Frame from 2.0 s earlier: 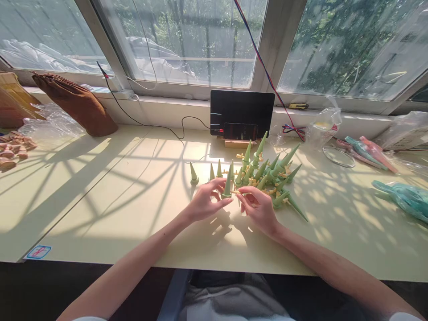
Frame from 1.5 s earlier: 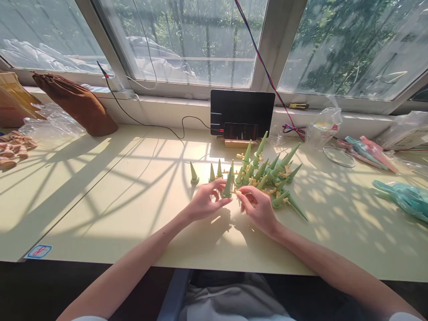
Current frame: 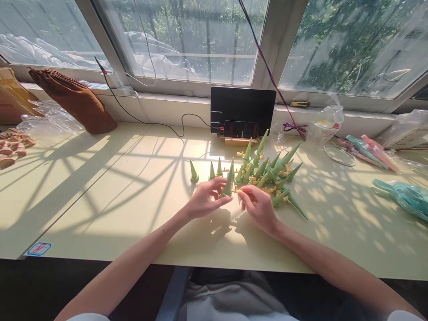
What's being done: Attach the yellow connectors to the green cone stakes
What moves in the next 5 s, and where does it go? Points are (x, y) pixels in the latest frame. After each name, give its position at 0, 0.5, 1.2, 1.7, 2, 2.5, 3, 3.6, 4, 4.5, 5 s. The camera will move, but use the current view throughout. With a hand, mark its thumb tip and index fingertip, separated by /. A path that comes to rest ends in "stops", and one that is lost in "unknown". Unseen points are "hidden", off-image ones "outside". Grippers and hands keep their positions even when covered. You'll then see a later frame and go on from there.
right hand: (240, 192)/(239, 196) (240, 192)/(242, 203) (239, 194)/(240, 200) (240, 192)/(241, 202) (238, 195)/(240, 202) (238, 195)/(239, 201) (237, 196)/(238, 197) (241, 193)/(241, 206) (238, 195)/(240, 203) (240, 193)/(240, 207) (240, 192)/(241, 208)

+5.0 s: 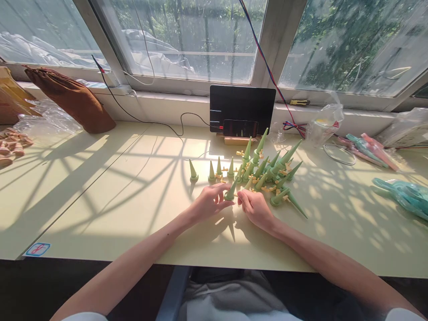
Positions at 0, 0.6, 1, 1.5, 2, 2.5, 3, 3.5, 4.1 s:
green cone stake: (231, 190) (230, 188) (229, 187) (229, 188) (229, 188) (233, 181) stops
small yellow connector: (237, 197) (237, 194) (236, 193) (235, 193) (235, 194) (237, 188) stops
left hand: (233, 202)/(234, 192) (233, 200)/(232, 189) (232, 199)/(232, 189) (231, 199)/(232, 189) (229, 196)/(232, 189) (221, 182)/(223, 180) (205, 169)/(206, 169) (192, 165)/(183, 155) (196, 173)/(197, 174)
right hand: (239, 191)/(241, 207) (240, 190)/(239, 200) (238, 195)/(239, 199) (238, 194)/(240, 201) (237, 197)/(238, 203) (239, 191)/(242, 199) (234, 197)/(243, 208) (231, 212)/(236, 223) (230, 211)/(236, 222)

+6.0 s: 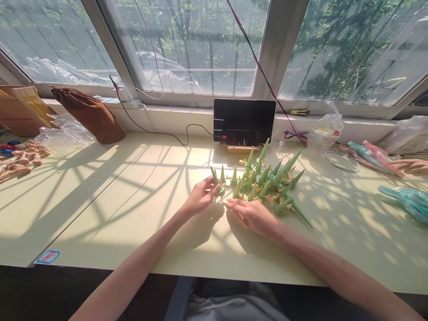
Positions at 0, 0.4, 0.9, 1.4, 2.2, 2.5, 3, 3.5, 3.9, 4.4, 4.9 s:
green cone stake: (217, 182) (217, 181) (219, 183) (220, 183) (225, 190) (226, 191) (229, 193) (231, 195) (235, 195) (230, 191) (233, 193)
small yellow connector: (225, 202) (225, 203) (227, 207) (230, 204) (234, 197) (235, 197) (236, 199) stops
left hand: (223, 186)/(223, 185) (223, 185)/(223, 184) (224, 185)/(225, 183) (225, 185)/(225, 185) (229, 192)/(230, 193) (230, 193)/(231, 193) (232, 198)/(232, 197) (232, 201)/(234, 198) (232, 202)/(238, 198) (232, 196)/(234, 194) (234, 205)/(236, 194)
right hand: (236, 210)/(227, 208) (232, 209)/(229, 207) (232, 208)/(231, 212) (235, 206)/(231, 209) (242, 199)/(235, 200) (241, 199)/(236, 201) (240, 200)/(238, 206) (238, 197)/(246, 212) (238, 196)/(249, 212) (239, 199)/(239, 202) (241, 199)/(240, 206)

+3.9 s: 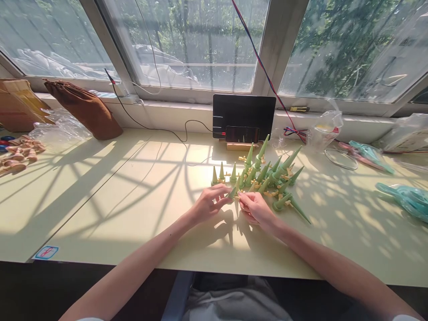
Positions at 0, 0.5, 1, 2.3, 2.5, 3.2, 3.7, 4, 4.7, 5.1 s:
left hand: (231, 199)/(237, 195) (231, 193)/(233, 191) (233, 202)/(235, 191) (231, 197)/(237, 192) (233, 197)/(239, 194) (234, 197)/(234, 205) (235, 194)/(238, 195) (236, 197)/(238, 196) (234, 200)/(239, 196) (236, 199)/(239, 202)
right hand: (237, 193)/(248, 208) (238, 196)/(238, 199) (239, 196)/(238, 203) (236, 196)/(239, 209) (235, 197)/(240, 212) (240, 202)/(242, 212) (240, 198)/(241, 206) (239, 199)/(245, 212) (236, 197)/(240, 210) (236, 200)/(244, 215)

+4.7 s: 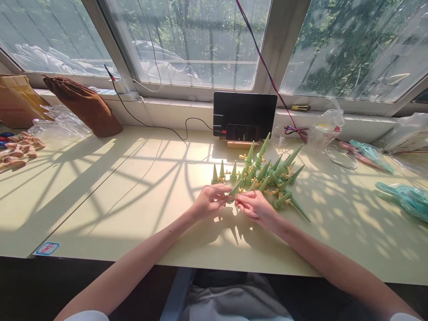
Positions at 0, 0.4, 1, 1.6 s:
green cone stake: (234, 190) (232, 192) (228, 194) (223, 199)
left hand: (234, 198)/(239, 194) (236, 198)/(239, 200) (232, 199)/(221, 206) (227, 198)/(216, 211)
right hand: (236, 195)/(240, 209) (236, 199)/(244, 213) (236, 198)/(235, 207) (237, 199)/(231, 196)

